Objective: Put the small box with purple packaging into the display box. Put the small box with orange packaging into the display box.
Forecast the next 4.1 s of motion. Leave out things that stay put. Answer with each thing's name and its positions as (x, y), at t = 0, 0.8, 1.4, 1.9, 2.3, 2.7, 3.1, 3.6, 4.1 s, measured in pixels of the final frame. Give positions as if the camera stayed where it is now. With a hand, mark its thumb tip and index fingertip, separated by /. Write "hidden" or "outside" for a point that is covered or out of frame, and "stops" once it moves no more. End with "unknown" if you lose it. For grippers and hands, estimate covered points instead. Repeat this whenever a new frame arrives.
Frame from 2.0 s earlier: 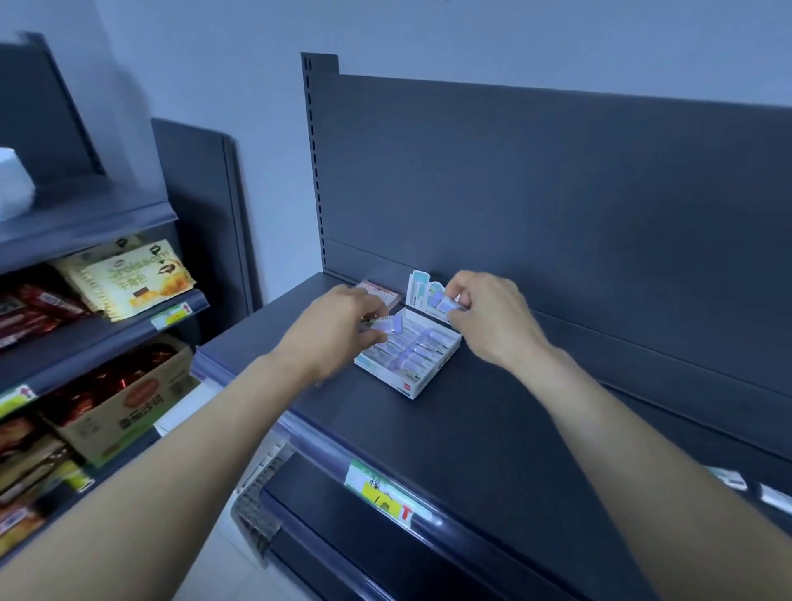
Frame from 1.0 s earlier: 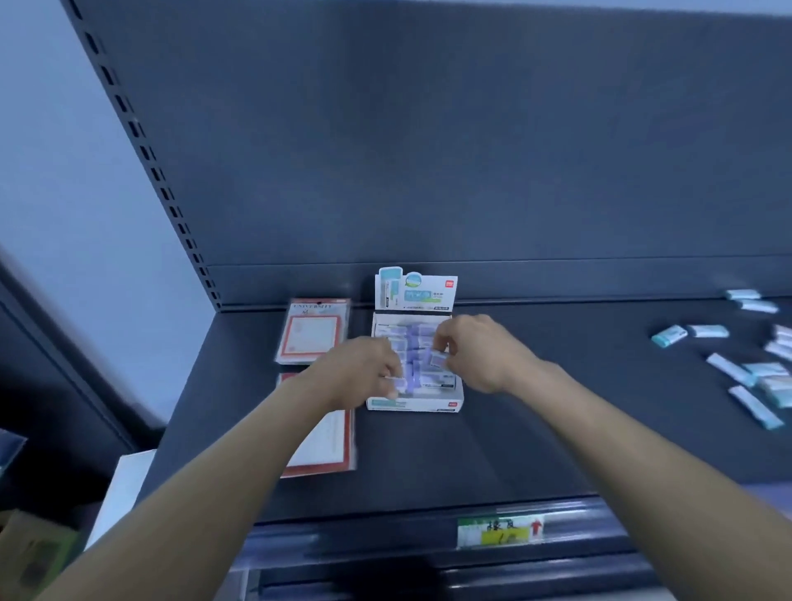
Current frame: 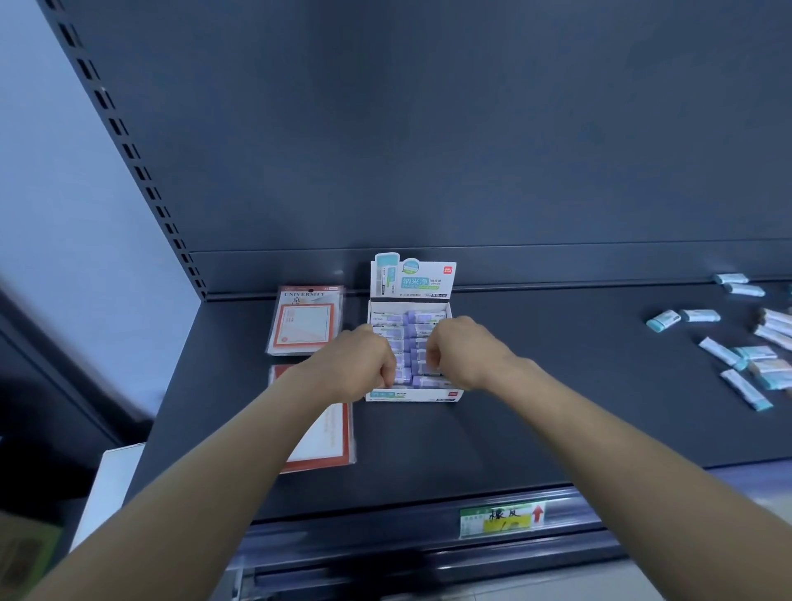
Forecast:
small orange eraser box: hidden outside outside outside outside outside outside (684, 299) (401, 294)
small orange eraser box: hidden outside outside outside outside outside outside (711, 272) (468, 265)
left hand: (379, 379)/(392, 385) (583, 274)/(591, 269) outside outside outside outside outside (691, 298)/(679, 295) (402, 295)/(399, 290)
right hand: (455, 357)/(438, 361) (636, 303)/(615, 296) outside outside outside outside outside (739, 275)/(724, 263) (490, 262)/(476, 255)

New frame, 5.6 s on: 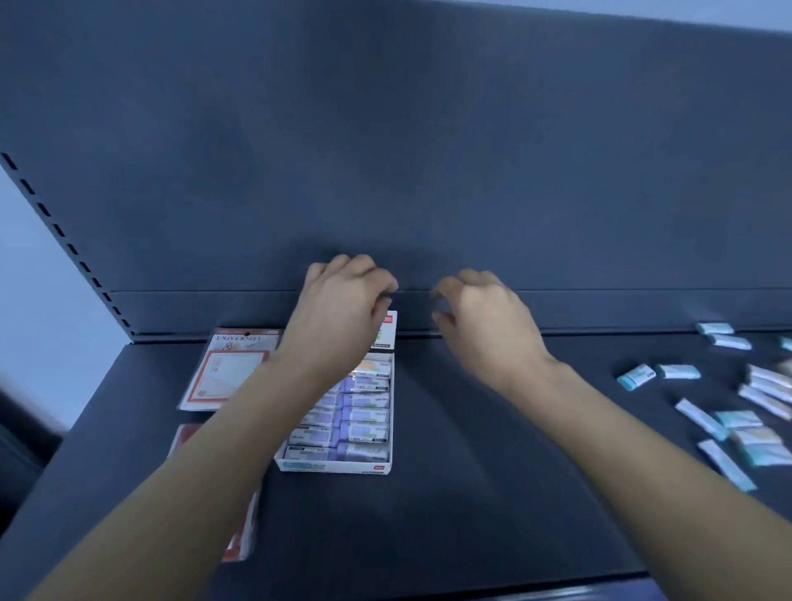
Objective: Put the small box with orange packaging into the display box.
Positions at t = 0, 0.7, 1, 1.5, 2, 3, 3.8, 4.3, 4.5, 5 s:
small orange eraser box: (756, 436) (756, 436) (756, 436) (756, 436) (769, 440) (462, 355) (331, 375) (329, 381) (328, 382) hidden
small orange eraser box: outside outside outside outside outside (556, 346) (368, 365) (357, 376) (358, 378) hidden
left hand: (382, 288)/(391, 284) outside outside (764, 418)/(753, 423) (756, 437)/(765, 437) (455, 363)/(453, 348) (322, 372)/(332, 360) (320, 373)/(322, 366) (322, 355)/(330, 347) (494, 290)/(500, 264)
right hand: (443, 301)/(438, 285) outside outside outside outside (558, 339)/(535, 319) (391, 362)/(379, 353) (377, 377)/(360, 358) (395, 378)/(373, 374) (559, 308)/(541, 280)

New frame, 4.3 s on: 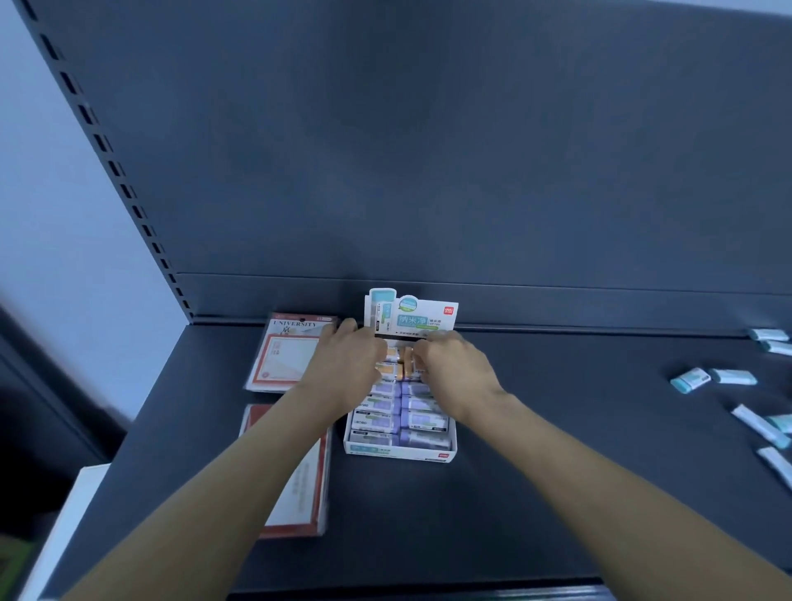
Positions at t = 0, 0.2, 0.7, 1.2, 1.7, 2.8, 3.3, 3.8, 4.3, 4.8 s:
left hand: (379, 361)/(379, 354) (384, 344)/(389, 336) (586, 285)/(590, 259) outside outside outside outside outside outside outside
right hand: (436, 367)/(417, 348) (455, 369)/(431, 364) (646, 306)/(624, 277) outside outside outside outside outside outside outside

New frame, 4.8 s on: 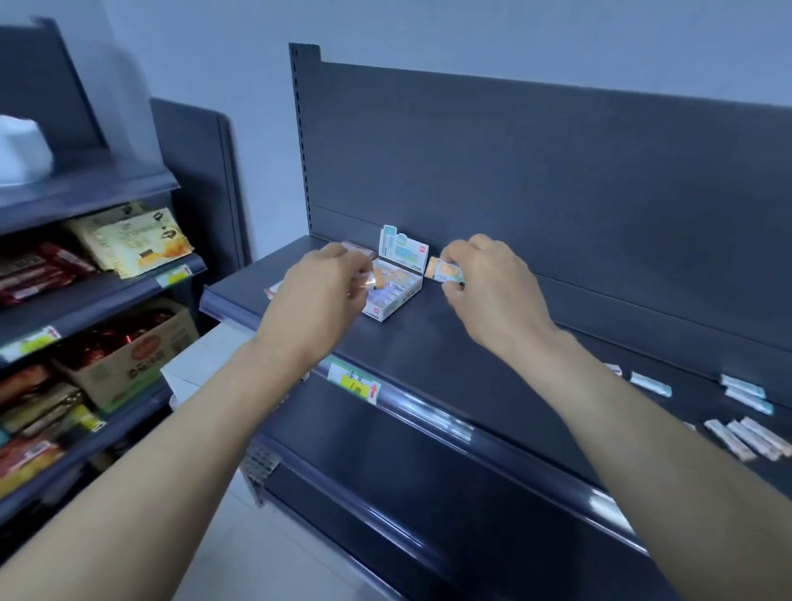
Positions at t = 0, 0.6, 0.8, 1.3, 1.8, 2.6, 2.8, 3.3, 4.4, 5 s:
small orange eraser box: (370, 278) (364, 233) (371, 249) (381, 273) (382, 285) hidden hidden hidden hidden hidden
small orange eraser box: (444, 270) (417, 227) (415, 234) (396, 268) (395, 281) hidden hidden hidden hidden hidden
small orange eraser box: (730, 439) (730, 439) (730, 439) (730, 439) (730, 439) (730, 439) (730, 439) (730, 439) (730, 439) (773, 443)
left hand: (359, 282)/(368, 272) (363, 231)/(368, 225) (365, 246)/(371, 244) (378, 268)/(390, 268) (380, 279)/(387, 275) (453, 213)/(465, 212) (505, 219)/(521, 218) (791, 379)/outside (738, 451)/(751, 448) (772, 443)/(777, 437)
right hand: (461, 274)/(452, 262) (428, 228)/(423, 222) (423, 234)/(419, 230) (409, 271)/(408, 264) (395, 286)/(399, 280) (481, 245)/(490, 235) (546, 257)/(559, 244) outside outside outside

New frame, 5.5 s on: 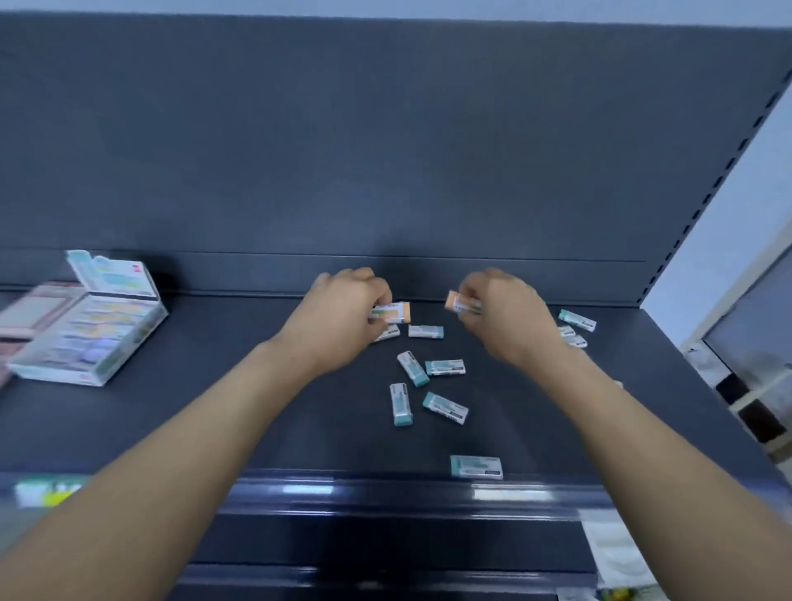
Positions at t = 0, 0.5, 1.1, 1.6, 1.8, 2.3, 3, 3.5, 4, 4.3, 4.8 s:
small orange eraser box: (391, 312) (102, 290) (54, 327) (82, 340) stops
small orange eraser box: (463, 302) (162, 267) (53, 313) (76, 329) (75, 331) stops
left hand: (385, 310)/(386, 300) (92, 296)/(95, 286) (44, 323)/(62, 315) (67, 331)/(88, 320) (67, 331)/(84, 320) (68, 324)/(80, 312) (242, 205)/(257, 180) (585, 302)/(602, 276) (524, 334)/(531, 329) (510, 348)/(513, 345) (510, 343)/(502, 337)
right hand: (465, 302)/(466, 294) (173, 264)/(181, 256) (73, 310)/(84, 300) (101, 331)/(103, 322) (101, 331)/(99, 320) (110, 319)/(108, 313) (328, 250)/(341, 224) (708, 348)/(708, 307) (662, 311)/(652, 294) (629, 314)/(612, 297) (578, 318)/(533, 311)

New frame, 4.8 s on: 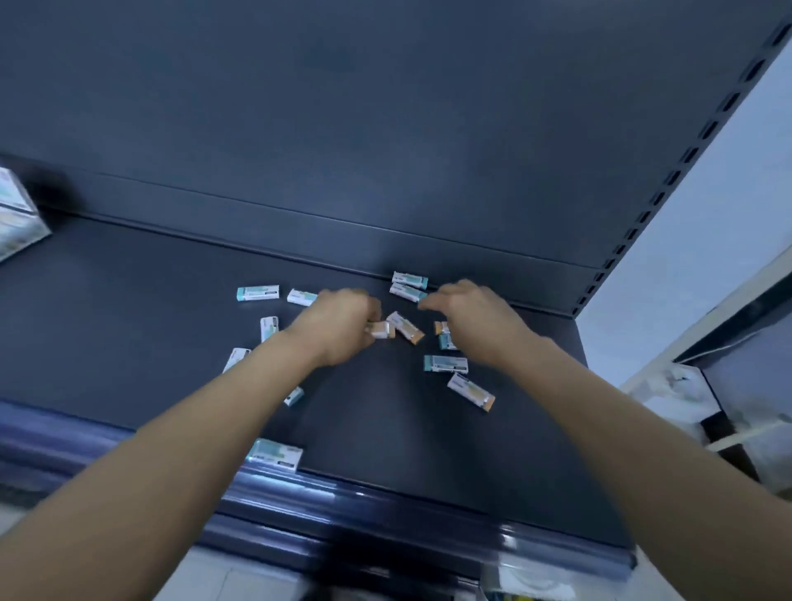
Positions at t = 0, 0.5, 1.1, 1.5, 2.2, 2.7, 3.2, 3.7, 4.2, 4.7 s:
small orange eraser box: (379, 330) (346, 332) (148, 286) outside outside outside outside outside outside hidden
small orange eraser box: (444, 327) (395, 331) (234, 244) outside outside outside outside outside outside hidden
left hand: (375, 328)/(374, 320) (341, 325)/(338, 321) (142, 284)/(144, 271) outside outside outside outside outside outside outside
right hand: (459, 314)/(417, 297) (401, 333)/(395, 326) (253, 244)/(241, 231) outside outside outside outside outside outside outside

